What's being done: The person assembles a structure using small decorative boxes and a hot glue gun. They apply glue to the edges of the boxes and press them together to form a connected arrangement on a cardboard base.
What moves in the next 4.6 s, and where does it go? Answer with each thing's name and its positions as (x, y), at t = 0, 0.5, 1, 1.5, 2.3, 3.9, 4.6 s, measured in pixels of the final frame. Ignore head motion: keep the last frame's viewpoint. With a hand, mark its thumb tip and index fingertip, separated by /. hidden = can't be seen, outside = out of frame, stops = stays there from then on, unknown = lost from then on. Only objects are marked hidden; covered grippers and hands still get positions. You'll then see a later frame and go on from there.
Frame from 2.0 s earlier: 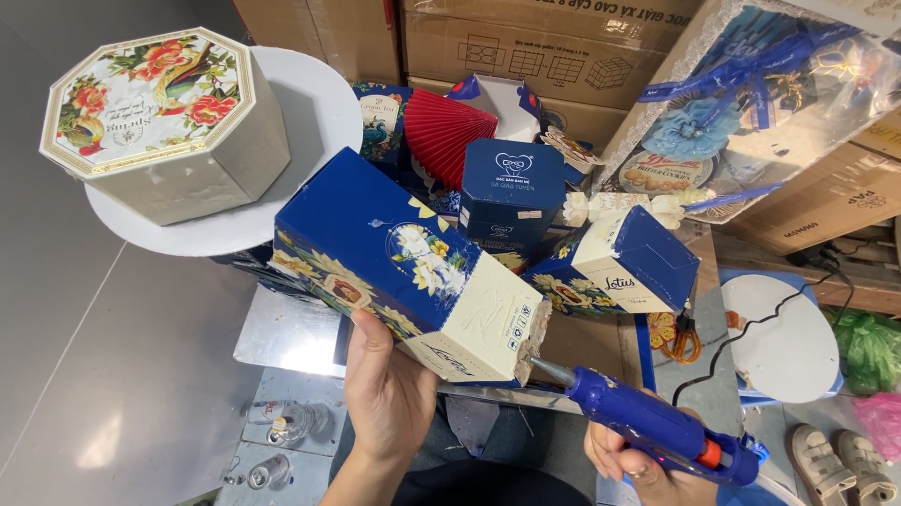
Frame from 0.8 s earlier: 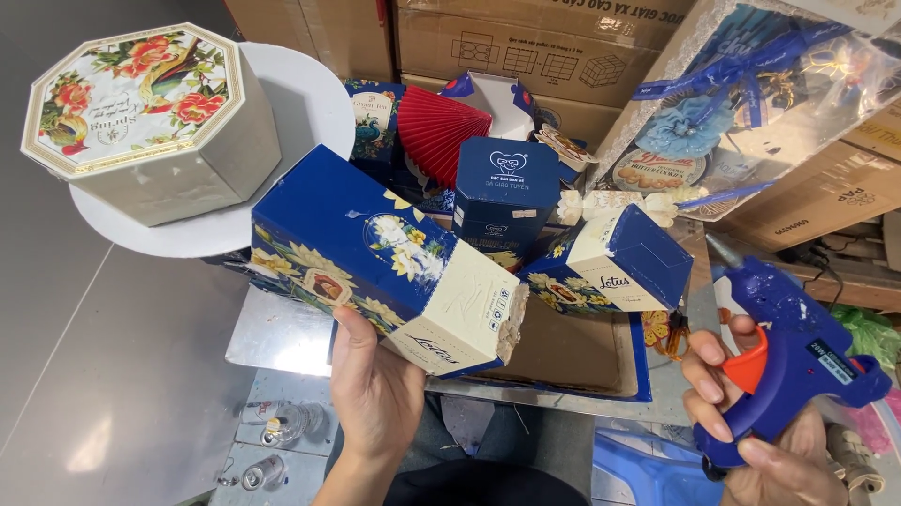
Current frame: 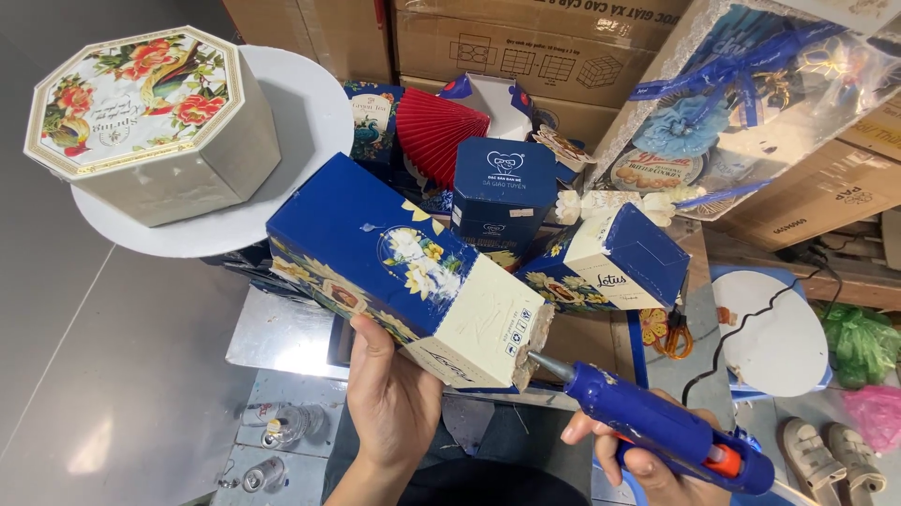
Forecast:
blue and cream Lotus box: (405, 275) (405, 270) (406, 275) (403, 278) (406, 281) (411, 279) (381, 274)
blue hot glue gun: (662, 429) (655, 423) (663, 424) (657, 429) (656, 426) (653, 442) (757, 412)
left hand: (356, 320)/(380, 270) (352, 312)/(380, 262) (354, 319)/(380, 269) (352, 320)/(374, 270) (352, 324)/(374, 271) (360, 316)/(379, 265) (337, 318)/(357, 269)
right hand: (632, 441)/(587, 420) (628, 443)/(611, 423) (693, 402)/(627, 439) (654, 397)/(618, 437) (652, 417)/(609, 438) (648, 404)/(611, 454) (750, 450)/(677, 422)

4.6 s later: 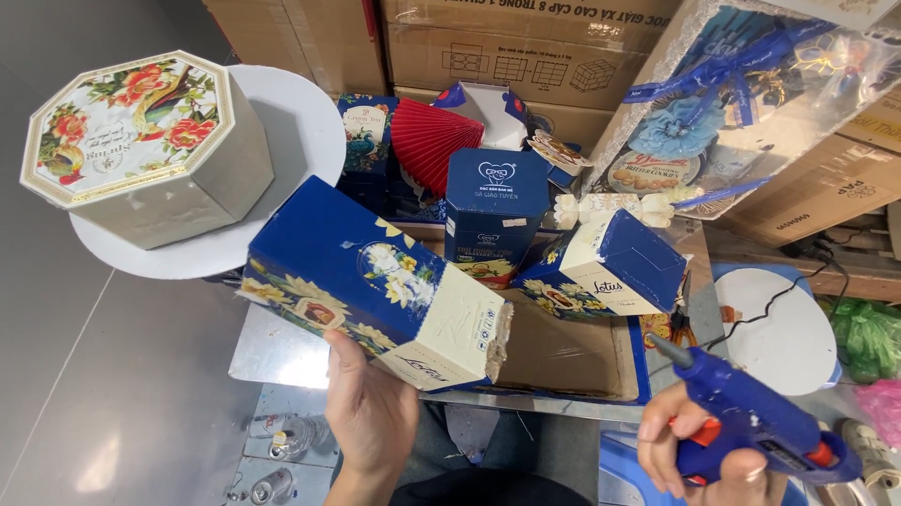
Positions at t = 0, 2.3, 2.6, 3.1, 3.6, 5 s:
blue and cream Lotus box: (374, 288) (345, 296) (364, 288) (364, 281) (365, 265) (376, 259)
blue hot glue gun: (753, 419) (687, 358) stops
left hand: (331, 334)/(351, 283) (360, 341)/(314, 308) (378, 329)/(326, 292) (377, 323)/(331, 291) (382, 310)/(330, 276) (394, 304)/(338, 271)
right hand: (745, 459)/(674, 430) (871, 119)/(871, 83) (492, 229)/(496, 118) (511, 236)/(513, 150) stops

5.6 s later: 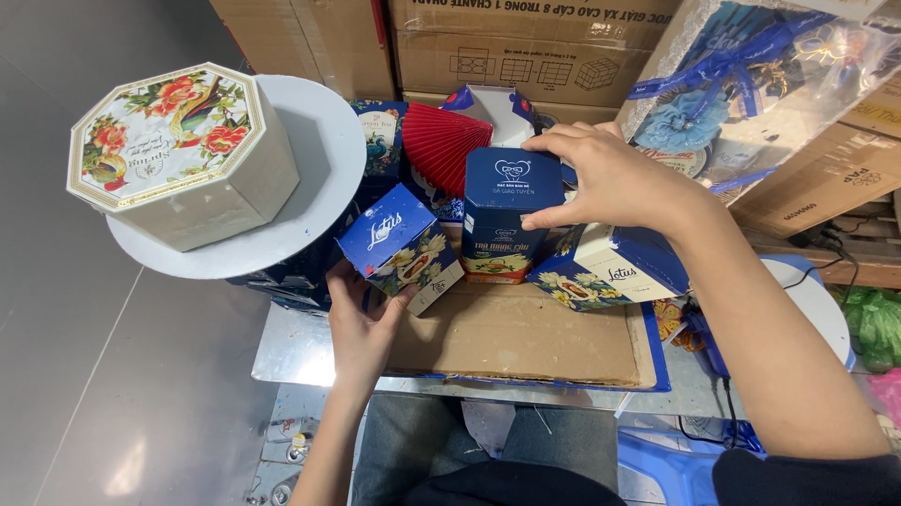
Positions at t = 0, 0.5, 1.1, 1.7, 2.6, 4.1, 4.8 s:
blue and cream Lotus box: (400, 249) (399, 248) (400, 257) (402, 260) (402, 256) (428, 240) (428, 240)
left hand: (419, 291)/(360, 262) (421, 293)/(360, 264) (422, 302)/(364, 280) (423, 309)/(365, 282) (423, 312)/(380, 276) (360, 333)/(362, 311) (382, 319)/(384, 299)
right hand: (526, 226)/(530, 148) (526, 223)/(529, 144) (528, 224)/(529, 146) (526, 226)/(531, 145) (530, 222)/(533, 144) (726, 246)/(751, 164) (668, 330)/(674, 305)

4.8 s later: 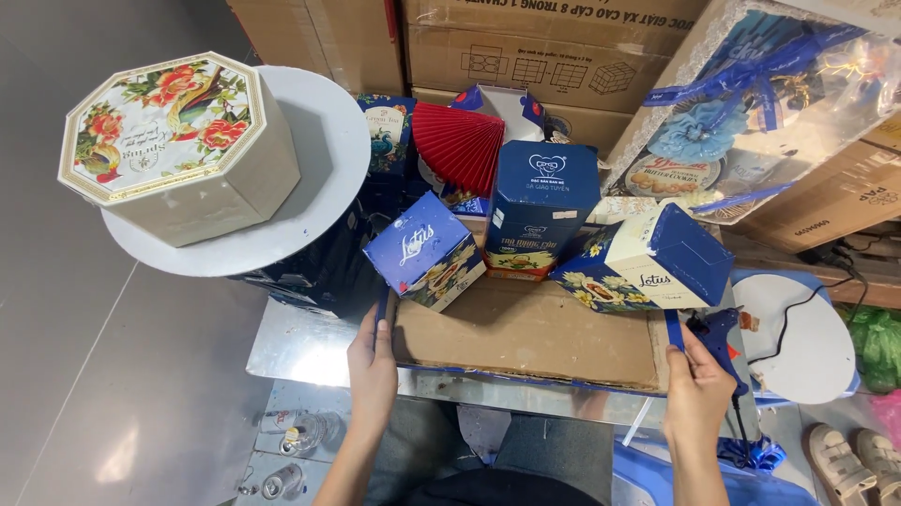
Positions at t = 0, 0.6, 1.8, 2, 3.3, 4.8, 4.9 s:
left hand: (380, 322)/(383, 300) (394, 324)/(342, 282) (430, 299)/(411, 256) (431, 298)/(410, 255) (431, 303)/(415, 252) (432, 300)/(420, 251) (435, 298)/(421, 248)
right hand: (672, 347)/(679, 322) (768, 335)/(782, 305) (694, 286)/(712, 262) (692, 285)/(707, 261) (678, 298)/(707, 261) (670, 303)/(709, 255) (669, 302)/(711, 256)

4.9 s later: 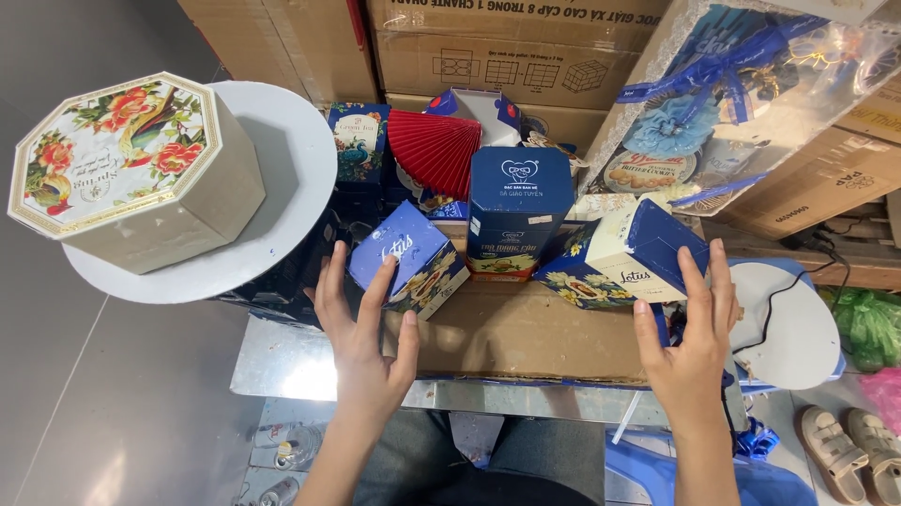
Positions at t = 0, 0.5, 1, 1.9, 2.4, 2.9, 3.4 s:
left hand: (408, 311)/(390, 262) (409, 322)/(374, 266) (389, 345)/(333, 289) (343, 367)/(308, 329) (234, 322)/(110, 322) (63, 261)/(104, 294) (91, 253)/(115, 271)
right hand: (644, 302)/(683, 254) (640, 309)/(710, 244) (655, 312)/(701, 245) (642, 304)/(699, 239) (653, 311)/(738, 248) (725, 326)/(854, 283) (740, 338)/(868, 295)

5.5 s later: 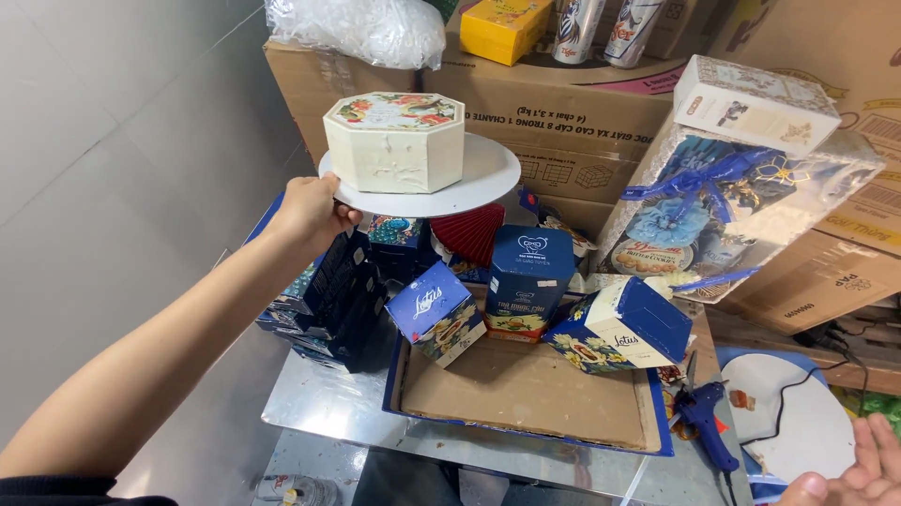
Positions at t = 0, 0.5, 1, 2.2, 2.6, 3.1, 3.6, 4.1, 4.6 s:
octagonal floral box: (394, 142) (430, 153) (436, 161) (451, 205) stops
round white board: (420, 174) (443, 181) (449, 187) (473, 231) (463, 230) stops
blue peacock raisins box: (286, 260) (286, 260) (286, 260) (286, 260) (286, 260) (300, 250) (321, 225) (436, 231) (507, 271)
left hand: (333, 176)/(349, 186) (375, 185)/(389, 188) (390, 192)/(392, 191) (442, 238)/(425, 225) (279, 161)/(261, 118) (336, 282)/(198, 239) (339, 275)/(206, 225) (446, 298)/(358, 229) (433, 405)/(407, 433)

